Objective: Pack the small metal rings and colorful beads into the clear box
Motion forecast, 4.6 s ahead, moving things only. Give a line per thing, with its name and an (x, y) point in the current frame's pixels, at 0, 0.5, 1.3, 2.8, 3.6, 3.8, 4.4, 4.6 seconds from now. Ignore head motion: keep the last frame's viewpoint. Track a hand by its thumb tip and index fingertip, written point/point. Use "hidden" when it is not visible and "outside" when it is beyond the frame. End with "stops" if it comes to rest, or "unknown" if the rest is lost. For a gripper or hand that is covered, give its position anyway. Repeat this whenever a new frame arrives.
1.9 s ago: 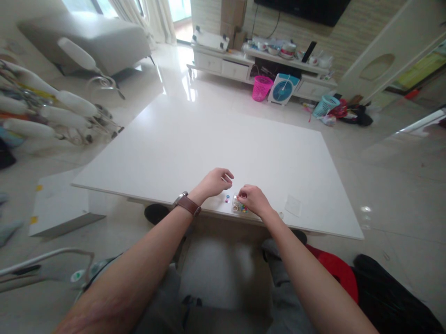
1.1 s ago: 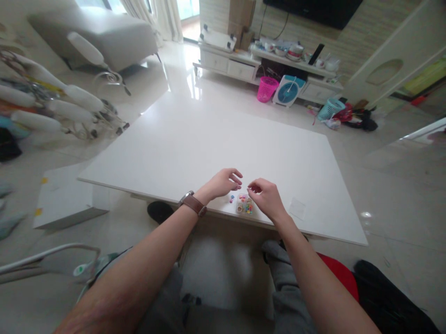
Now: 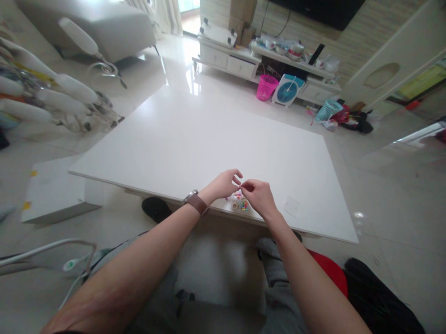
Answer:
magenta bead: (227, 199) (227, 199) (227, 199) (227, 199) (228, 195) (236, 190) (241, 183) (241, 182)
pink bead: (240, 188) (236, 197) hidden hidden hidden hidden hidden hidden
left hand: (235, 189)/(241, 180) (229, 182)/(237, 176) (231, 181)/(237, 178) (230, 183)/(235, 181) (225, 196)/(230, 199) (234, 192)/(237, 191) (241, 185)/(241, 179) (240, 184)/(240, 182)
right hand: (242, 189)/(239, 191) (238, 196)/(237, 198) (239, 198)/(235, 200) (240, 197)/(237, 198) (246, 195)/(243, 195) (246, 193)/(242, 190) (242, 185)/(238, 185) (241, 184)/(237, 184)

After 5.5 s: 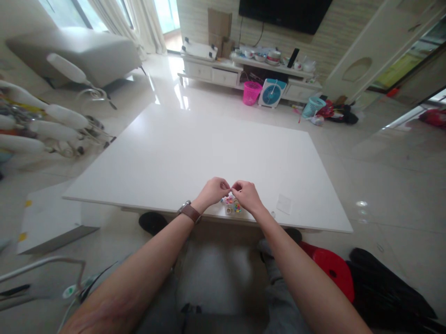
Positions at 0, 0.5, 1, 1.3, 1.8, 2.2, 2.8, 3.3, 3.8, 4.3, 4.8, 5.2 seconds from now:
magenta bead: (231, 189) (228, 200) hidden hidden hidden hidden hidden hidden hidden hidden hidden hidden
blue bead: (221, 200) (221, 200) (221, 200) (222, 198) (230, 197) (233, 197) hidden hidden hidden hidden hidden hidden
left hand: (227, 192)/(230, 191) (218, 189)/(223, 187) (215, 191)/(220, 190) (217, 200)/(223, 201) (228, 198)/(232, 197) (230, 199)/(234, 198) (219, 195)/(227, 192) (222, 194)/(228, 191) (223, 194)/(229, 191) (223, 193)/(228, 191) (226, 210)/(230, 197) (229, 211)/(234, 201)
right hand: (232, 190)/(231, 192) (228, 198)/(229, 201) (231, 194)/(231, 197) (238, 189)/(237, 192) (244, 189)/(242, 192) (241, 194)/(239, 197) (233, 200)/(233, 202) (231, 200)/(231, 202) (233, 200)/(233, 202) (235, 200)/(233, 201) (240, 208)/(234, 196) (250, 208)/(242, 193)

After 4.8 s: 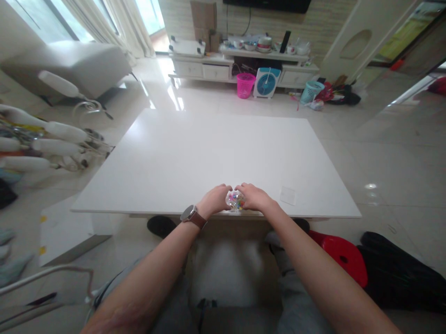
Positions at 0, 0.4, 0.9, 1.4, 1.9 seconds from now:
clear square lid: (287, 195) (287, 195) (286, 194) (259, 191) (239, 196)
left hand: (229, 207)/(232, 193) (233, 207)/(237, 197) (232, 206)/(238, 192) (243, 210)/(243, 182) (236, 206)/(238, 194)
right hand: (243, 203)/(236, 192) (253, 203)/(244, 188) (286, 205)/(281, 191) (255, 200)/(254, 181) (243, 205)/(239, 189)

